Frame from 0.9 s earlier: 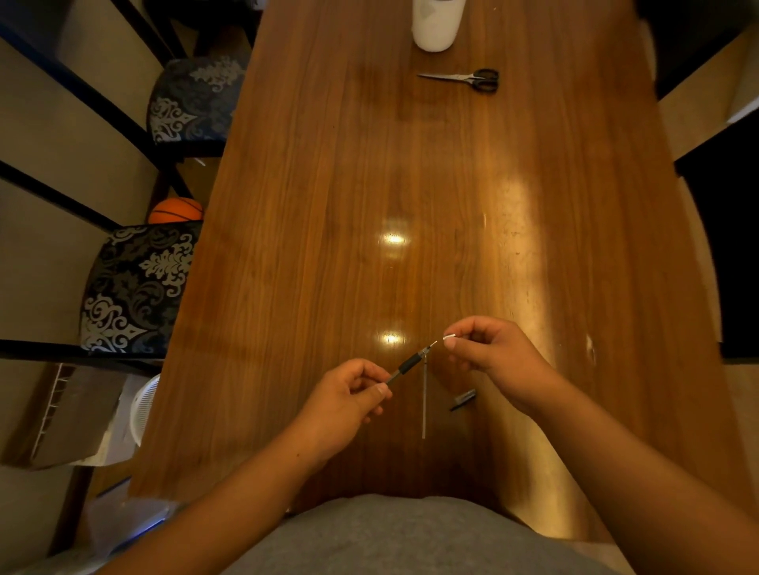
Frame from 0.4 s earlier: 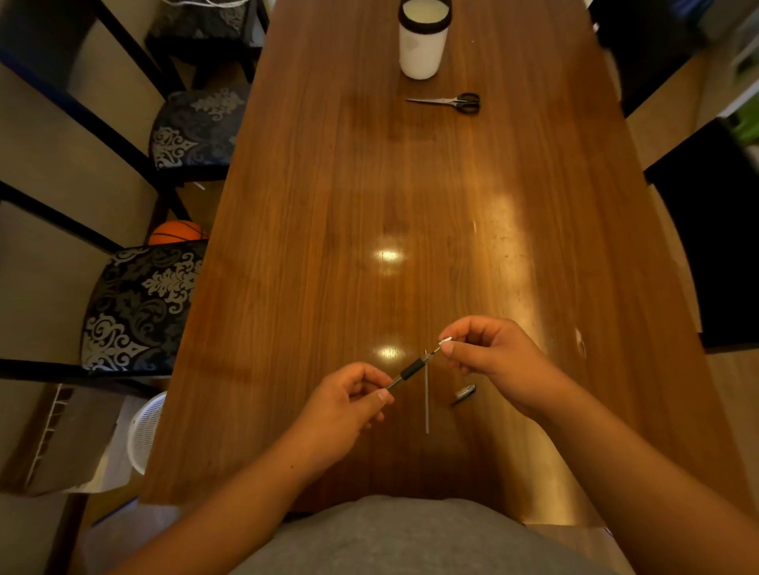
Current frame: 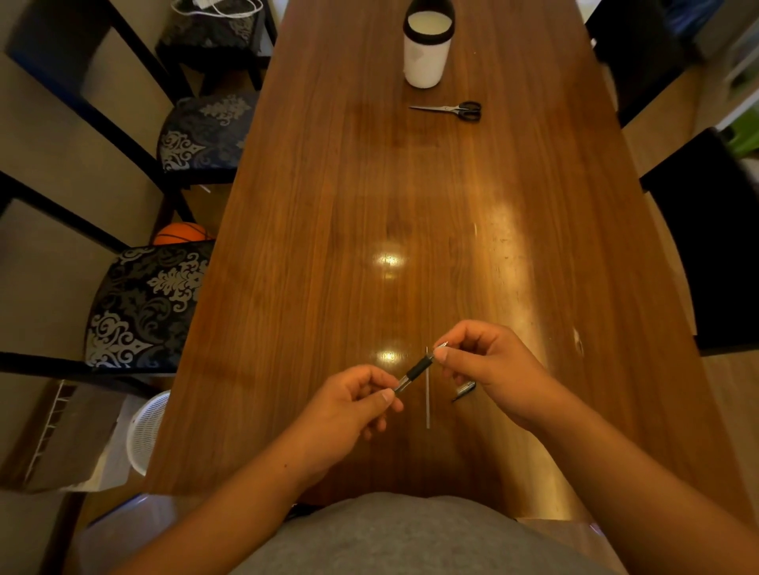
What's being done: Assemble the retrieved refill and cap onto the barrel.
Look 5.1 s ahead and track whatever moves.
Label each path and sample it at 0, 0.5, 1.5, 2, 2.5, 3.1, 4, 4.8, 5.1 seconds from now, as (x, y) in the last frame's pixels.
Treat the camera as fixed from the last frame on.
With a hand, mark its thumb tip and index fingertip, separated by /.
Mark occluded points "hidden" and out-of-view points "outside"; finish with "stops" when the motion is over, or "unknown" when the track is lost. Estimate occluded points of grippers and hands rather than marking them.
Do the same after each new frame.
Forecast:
pen barrel with black grip: (403, 384) (407, 389) (403, 380) (405, 375) (403, 378) (401, 382) (381, 381) (374, 399) (392, 388)
silver cone pen tip: (441, 347) (446, 345) (441, 336) (442, 332) (440, 335) (437, 342) (413, 349) (403, 370) (429, 362)
pen cap with black clip: (464, 390) (464, 390) (464, 390) (464, 390) (464, 390) (464, 390) (464, 390) (452, 388) (460, 358)
left hand: (390, 393)/(400, 388) (395, 398)/(405, 390) (391, 387)/(407, 385) (393, 381)/(409, 380) (391, 385)/(409, 384) (388, 389)/(407, 391) (371, 389)/(379, 386) (367, 406)/(374, 405) (382, 394)/(390, 391)
right hand: (435, 353)/(434, 356) (430, 346)/(436, 357) (431, 340)/(425, 345) (435, 333)/(430, 341) (429, 341)/(427, 344) (432, 349)/(421, 344) (466, 358)/(471, 350) (454, 388)/(458, 387) (467, 354)/(458, 350)

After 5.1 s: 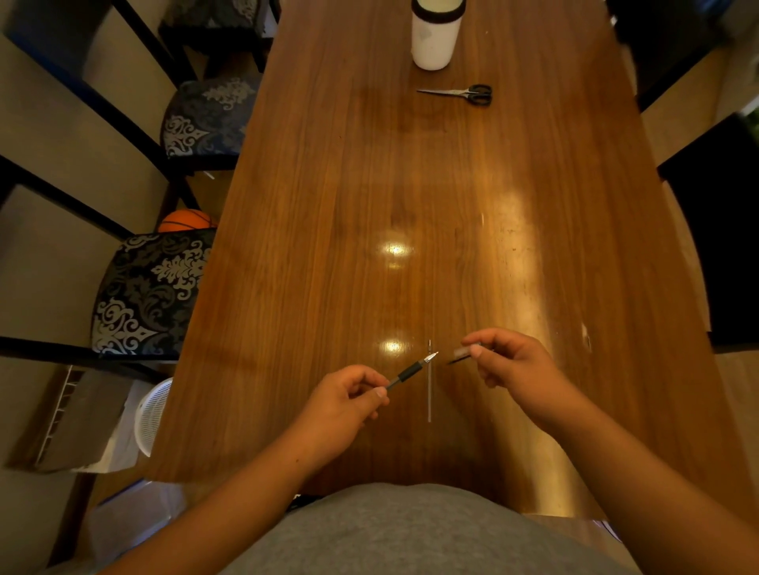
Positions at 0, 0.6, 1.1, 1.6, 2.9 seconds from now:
pen barrel with black grip: (393, 383) (401, 388) (403, 381) (412, 394) (397, 387)
pen cap with black clip: (463, 353) (442, 372) (438, 351) (428, 339) (414, 351)
left hand: (382, 389)/(391, 386) (391, 394)/(399, 389) (393, 389)/(406, 389) (410, 399)/(412, 392) (398, 396)/(391, 396)
right hand: (471, 350)/(461, 345) (452, 358)/(441, 355) (446, 339)/(436, 333) (438, 339)/(428, 332) (476, 430)/(492, 371)

